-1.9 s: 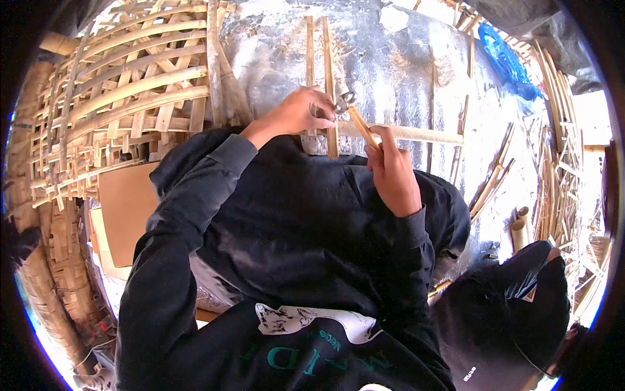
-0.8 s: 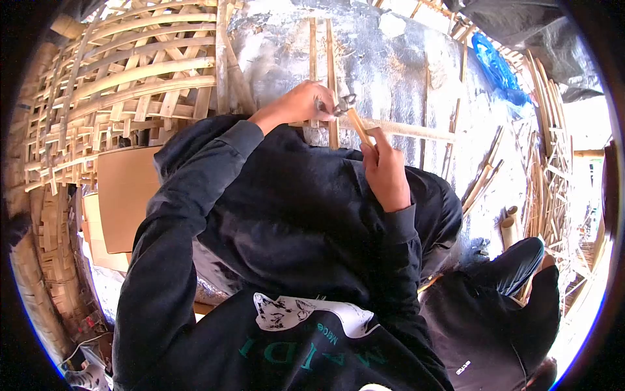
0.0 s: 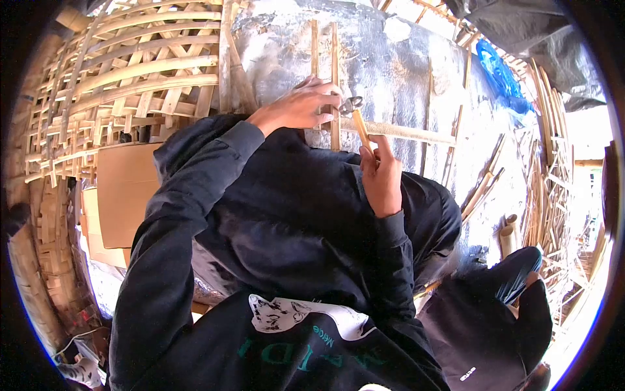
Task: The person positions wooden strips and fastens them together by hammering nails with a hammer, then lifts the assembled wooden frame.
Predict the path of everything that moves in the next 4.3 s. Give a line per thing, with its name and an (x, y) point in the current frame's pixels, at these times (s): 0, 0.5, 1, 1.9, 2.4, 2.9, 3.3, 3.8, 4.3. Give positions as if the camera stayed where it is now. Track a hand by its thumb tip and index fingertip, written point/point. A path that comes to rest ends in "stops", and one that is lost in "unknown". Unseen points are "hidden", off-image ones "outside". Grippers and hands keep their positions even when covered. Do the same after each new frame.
hammer with wooden handle: (359, 124) (376, 109) (376, 109) (379, 98) (353, 92) (356, 92) (352, 91) (358, 88) (374, 100)
left hand: (328, 119)/(334, 106) (327, 115)/(339, 107) (327, 115)/(342, 103) (326, 112)/(349, 102) (327, 114)/(347, 102) (327, 114)/(347, 101) (327, 114)/(348, 101) (328, 114)/(344, 96) (328, 114)/(339, 100)
right hand: (365, 148)/(369, 138) (368, 127)/(380, 111) (368, 131)/(379, 114) (368, 120)/(380, 105) (355, 115)/(362, 100) (357, 112)/(363, 101) (356, 111)/(362, 99) (357, 109)/(365, 101) (363, 119)/(370, 112)

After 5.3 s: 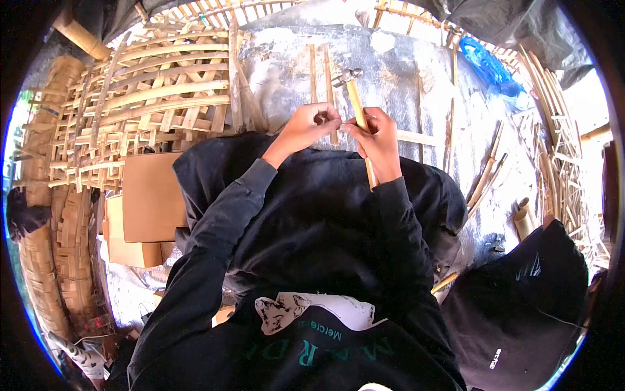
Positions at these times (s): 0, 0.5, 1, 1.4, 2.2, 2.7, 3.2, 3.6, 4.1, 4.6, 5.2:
hammer with wooden handle: (356, 104) (347, 105) (349, 102) (342, 106) (355, 108) (357, 110) (355, 110) (355, 110) (351, 117) (348, 125) (347, 126)
left hand: (340, 124)/(337, 125) (335, 129)/(335, 125) (331, 124)/(330, 121) (337, 126)/(333, 122) (332, 113)/(329, 111) (333, 120)/(330, 117) (332, 121)/(330, 117) stops
right hand: (347, 128)/(356, 117) (343, 129)/(351, 118) (346, 123)/(356, 114) (342, 126)/(351, 116) (340, 125)/(357, 119) (346, 127)/(356, 120) (345, 128)/(357, 121) (352, 127)/(358, 123) (356, 139)/(359, 128) (356, 146)/(357, 131) (356, 145)/(357, 131)

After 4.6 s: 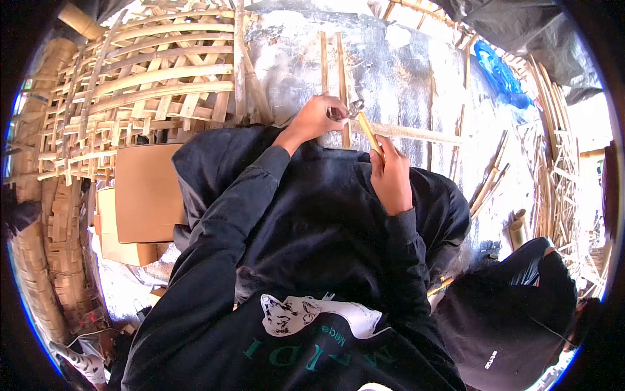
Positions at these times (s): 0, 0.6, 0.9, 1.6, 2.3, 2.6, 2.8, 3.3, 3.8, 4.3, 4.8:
hammer with wooden handle: (367, 128) (366, 129) (367, 128) (368, 123) (364, 127) (363, 130) (364, 127) (361, 119) stops
left hand: (343, 123)/(345, 116) (343, 123)/(344, 117) (343, 124)/(344, 117) (343, 123)/(344, 116) (343, 123)/(341, 115) (345, 120)/(341, 114) (342, 120)/(342, 115) (330, 111)/(337, 98) stops
right hand: (374, 152)/(376, 136) (373, 151)/(376, 136) (374, 149)/(377, 134) (373, 147)/(376, 131) (371, 148)/(373, 134) (370, 150)/(373, 139) (360, 145)/(369, 151) (342, 136)/(357, 138) stops

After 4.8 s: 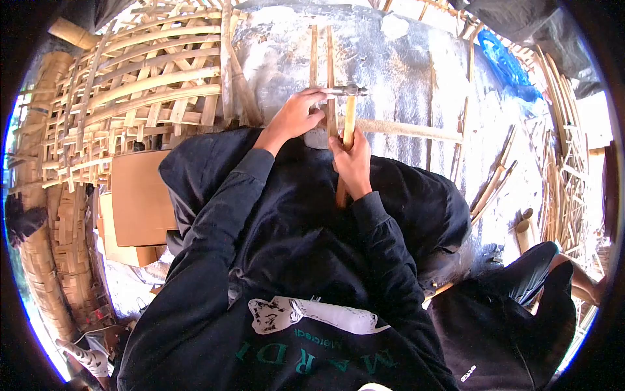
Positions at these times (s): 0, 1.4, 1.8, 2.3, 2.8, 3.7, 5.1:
left hand: (320, 111)/(325, 96) (329, 140)/(334, 99) (321, 154)/(335, 101) stops
right hand: (331, 139)/(342, 137) (357, 144)/(362, 139) (362, 147)/(370, 144) (360, 148)/(368, 146) (357, 151)/(364, 148) (356, 151)/(360, 147) (359, 152)/(367, 148)

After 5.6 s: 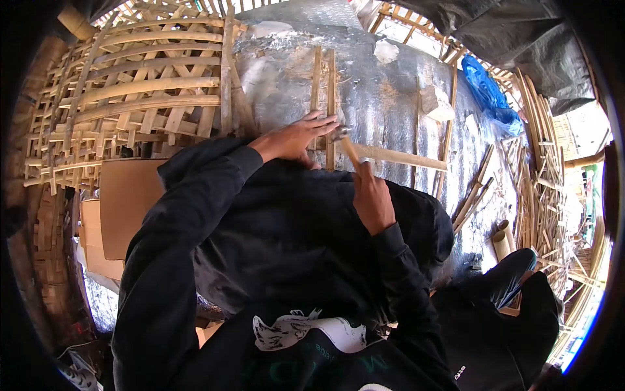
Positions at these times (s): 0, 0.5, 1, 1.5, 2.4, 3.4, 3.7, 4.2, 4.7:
hammer with wooden handle: (351, 152) (350, 153) (350, 155) (351, 154) (362, 146) (351, 144) (354, 141) (353, 139) (349, 140)
right hand: (354, 174)/(362, 170) (351, 176)/(360, 176) (351, 177)/(360, 175) (350, 177)/(360, 176) (360, 167)/(370, 169) (331, 162)/(347, 168) (335, 159)/(346, 164) stops

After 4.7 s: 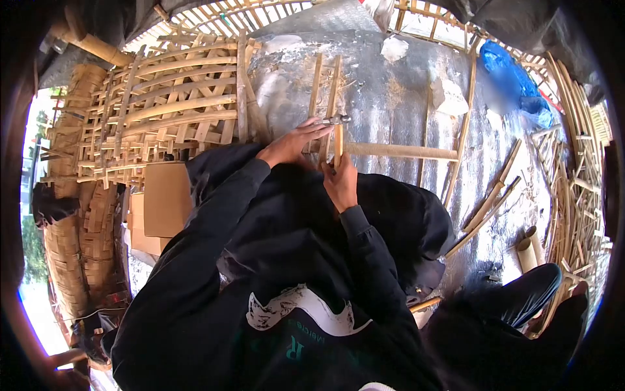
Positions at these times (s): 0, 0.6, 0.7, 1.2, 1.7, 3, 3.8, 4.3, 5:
hammer with wooden handle: (339, 142) (351, 167) (351, 170) (353, 172) (348, 175) (341, 154) (343, 143) (346, 141) (338, 143)
left hand: (312, 165)/(334, 128) (310, 156)/(332, 131) (314, 159)/(331, 129) (316, 162)/(330, 127) (315, 164)/(331, 129) (317, 171)/(332, 125) (317, 172)/(333, 127) (304, 150)/(299, 136) (293, 141)/(297, 151)
right hand: (325, 162)/(336, 161) (335, 183)/(341, 182) (337, 186)/(342, 186) (345, 188)/(342, 182) (339, 197)/(339, 189) (342, 180)/(347, 176) (331, 167)/(343, 170) (327, 163)/(338, 164) (318, 165)/(330, 163)

